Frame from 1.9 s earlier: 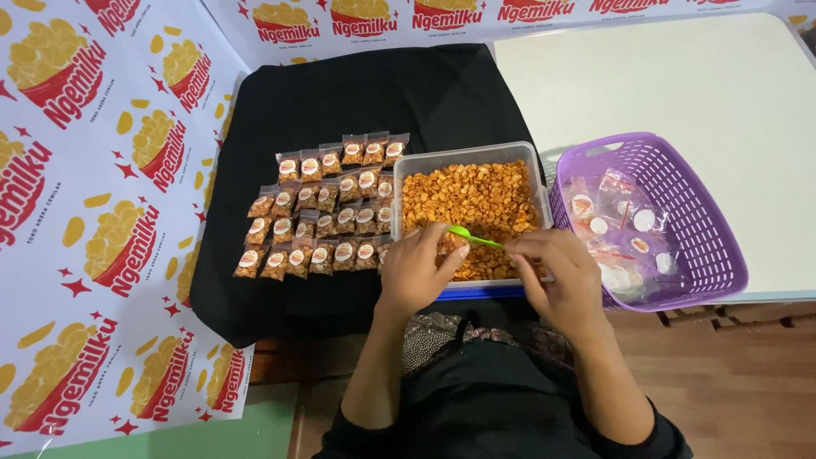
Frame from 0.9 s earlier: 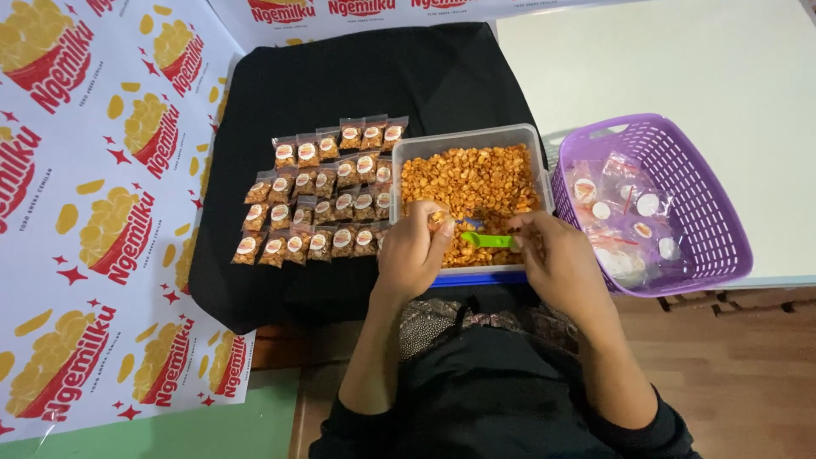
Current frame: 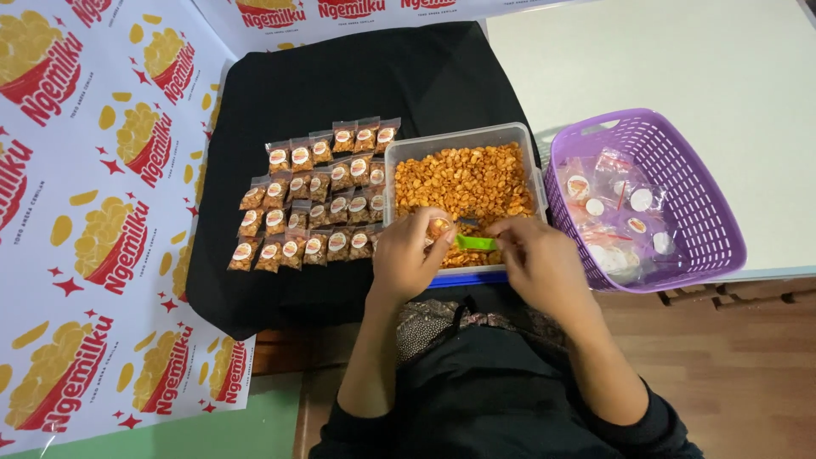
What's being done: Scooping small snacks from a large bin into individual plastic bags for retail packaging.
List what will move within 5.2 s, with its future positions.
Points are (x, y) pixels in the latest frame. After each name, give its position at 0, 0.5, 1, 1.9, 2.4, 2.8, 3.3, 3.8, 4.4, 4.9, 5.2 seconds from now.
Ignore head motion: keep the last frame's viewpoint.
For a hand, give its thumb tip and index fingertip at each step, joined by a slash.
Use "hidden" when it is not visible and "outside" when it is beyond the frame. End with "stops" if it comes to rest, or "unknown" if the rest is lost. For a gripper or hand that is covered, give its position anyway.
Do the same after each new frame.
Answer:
green plastic measuring scoop: (478, 242) (488, 239) (475, 224) (484, 230) (482, 236) hidden hidden hidden hidden hidden hidden
small labeled clear snack bag: (439, 231) (436, 230) (440, 233) (442, 233) (462, 238) (456, 237) (458, 243) (458, 238) (459, 242) (467, 244) (457, 242)
left hand: (455, 229)/(447, 219) (453, 230)/(447, 218) (462, 234)/(446, 216) (463, 233)/(452, 213) (461, 224)/(468, 220) (450, 212)/(457, 220) (452, 220)/(460, 228) (447, 217)/(453, 215) (457, 222)/(454, 228) (455, 223)/(461, 223) (447, 217)/(453, 222)
right hand: (498, 245)/(490, 232) (526, 242)/(517, 220) (511, 226)/(512, 221) (493, 240)/(497, 229) (469, 211)/(470, 217) (459, 221)/(454, 214) (463, 223)/(457, 228) (468, 217)/(462, 220) (463, 230)/(458, 227) (464, 223)/(462, 227) (463, 221)/(464, 225)

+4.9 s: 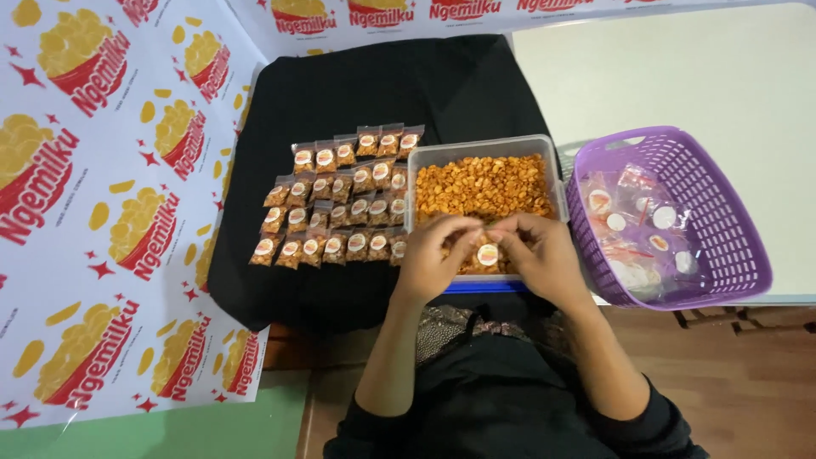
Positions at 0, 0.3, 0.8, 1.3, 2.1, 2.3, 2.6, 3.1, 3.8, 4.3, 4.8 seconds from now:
green plastic measuring scoop: hidden hidden hidden (503, 223) (507, 241) stops
small labeled clear snack bag: (486, 251) (475, 249) (455, 238) (277, 160) (286, 164) stops
small labeled clear snack bag: hidden hidden hidden hidden hidden hidden hidden hidden (628, 227) (469, 297) (461, 318)
left hand: (476, 230)/(482, 230) (469, 223)/(473, 229) (448, 220)/(447, 222) (267, 145)/(270, 144) (238, 146)/(229, 110) (330, 219)/(275, 149) (438, 405)/(447, 375) (432, 380)/(454, 361) (413, 403)/(420, 389) (459, 336)/(453, 279) (461, 299)/(478, 302)
right hand: (485, 230)/(482, 234) (484, 228)/(485, 232) (497, 223)/(491, 231) (479, 239)/(479, 241) (673, 237)/(697, 233) (624, 255)/(640, 234) (612, 259)/(610, 264) (614, 259)/(605, 255) (623, 236)/(621, 218) (479, 310)/(476, 306) (484, 319)/(491, 318)

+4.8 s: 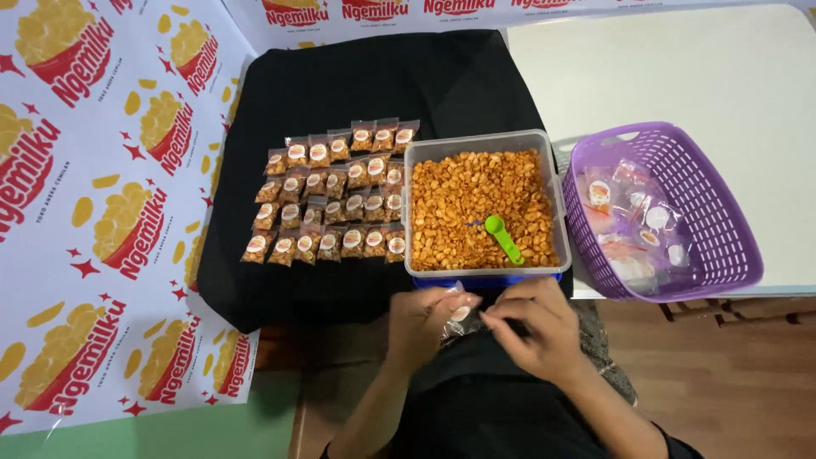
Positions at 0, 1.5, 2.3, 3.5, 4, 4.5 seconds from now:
green plastic measuring scoop: (502, 237) (502, 237) (490, 201) (503, 209) (489, 205) (491, 211)
small labeled clear snack bag: (460, 315) (477, 274) (443, 197) (450, 225) (455, 223) (453, 213)
left hand: (460, 296)/(476, 299) (467, 293)/(461, 277) (464, 198)/(447, 186) (478, 232)/(459, 217) (475, 229)/(458, 219) (469, 211)/(461, 209)
right hand: (484, 315)/(491, 315) (501, 280)/(499, 268) (509, 213)/(512, 213) (507, 207)/(503, 201) (499, 214)/(495, 207) (506, 224)/(499, 217)

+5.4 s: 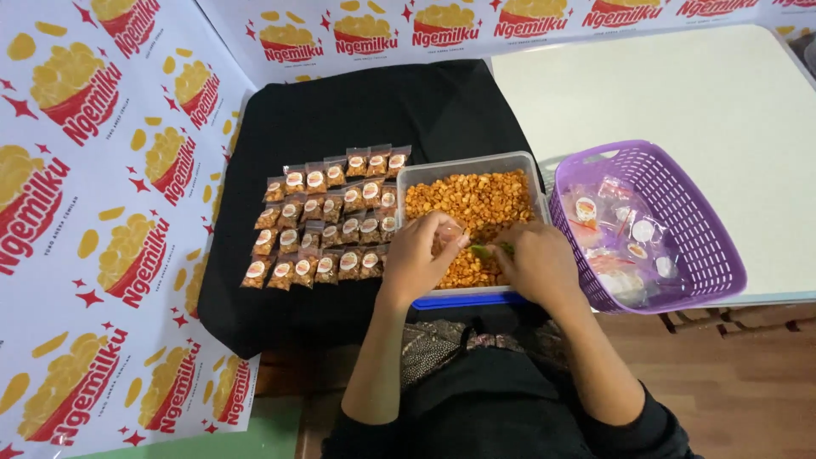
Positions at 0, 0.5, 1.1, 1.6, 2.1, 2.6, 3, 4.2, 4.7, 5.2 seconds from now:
green plastic measuring scoop: (492, 250) (489, 258) (482, 262) (484, 243) (487, 229) (488, 259) (490, 239) (483, 246) (477, 263) (475, 257)
left hand: (463, 234)/(455, 233) (466, 237)/(456, 232) (463, 235)/(452, 229) (471, 260)/(458, 243) (465, 238)/(451, 242) (470, 238)/(447, 239) (465, 240)/(456, 235) (465, 236)/(456, 231) (467, 242)/(458, 231) (462, 238)/(455, 231)
right hand: (494, 251)/(497, 248) (491, 249)/(501, 258) (488, 252)/(511, 271) (493, 243)/(510, 253) (501, 240)/(497, 234) (498, 245)/(500, 251) (505, 235)/(507, 242) (494, 240)/(495, 240) (485, 241)/(496, 256) (491, 231)/(509, 259)

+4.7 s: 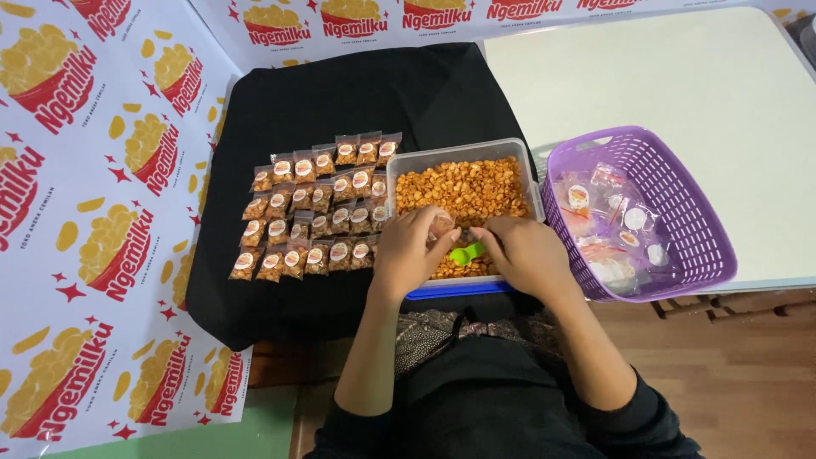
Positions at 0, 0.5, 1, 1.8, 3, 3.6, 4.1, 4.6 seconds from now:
green plastic measuring scoop: (469, 252) (467, 247) (471, 219) (461, 220) (484, 214) (480, 214) (470, 216) (474, 235)
right hand: (477, 231)/(488, 246) (483, 220)/(502, 248) (494, 213)/(504, 234) (474, 240)/(486, 232) (503, 206)/(502, 210) (502, 216)/(493, 212) (495, 223)/(484, 215) (487, 234)/(489, 230)

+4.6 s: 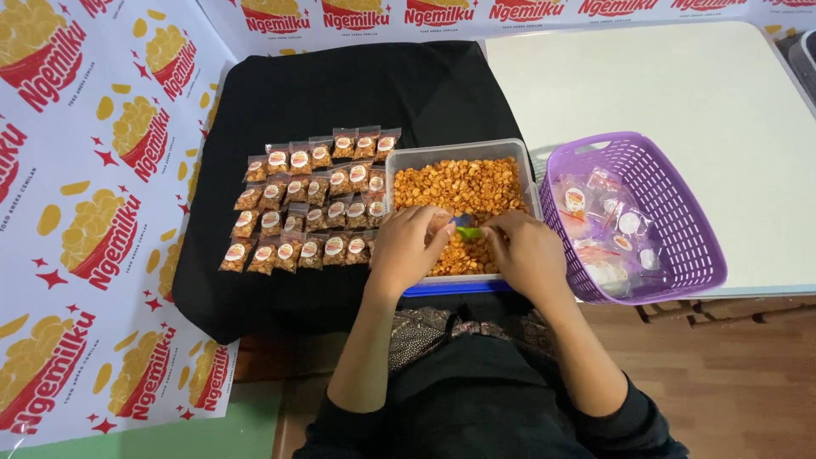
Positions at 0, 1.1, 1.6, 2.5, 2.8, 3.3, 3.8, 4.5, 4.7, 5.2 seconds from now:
green plastic measuring scoop: (472, 232) (481, 238) (492, 227) (488, 221) (491, 215) (475, 241) (478, 246) (486, 208) (479, 216) (468, 231)
left hand: (451, 227)/(446, 217) (452, 228)/(447, 217) (461, 234)/(450, 221) (459, 237)/(446, 229) (457, 238)/(444, 231) (451, 221)/(440, 219) (453, 224)/(447, 217) (460, 232)/(443, 236) (460, 236)/(443, 237) (446, 217)/(432, 223)
right hand: (485, 232)/(486, 229) (491, 221)/(496, 228) (514, 208)/(512, 219) (501, 226)/(509, 223) (507, 224)/(515, 224) (490, 234)/(492, 232) (493, 237)/(498, 239) (511, 202)/(505, 211) (505, 210)/(500, 217) (485, 236)/(487, 234)

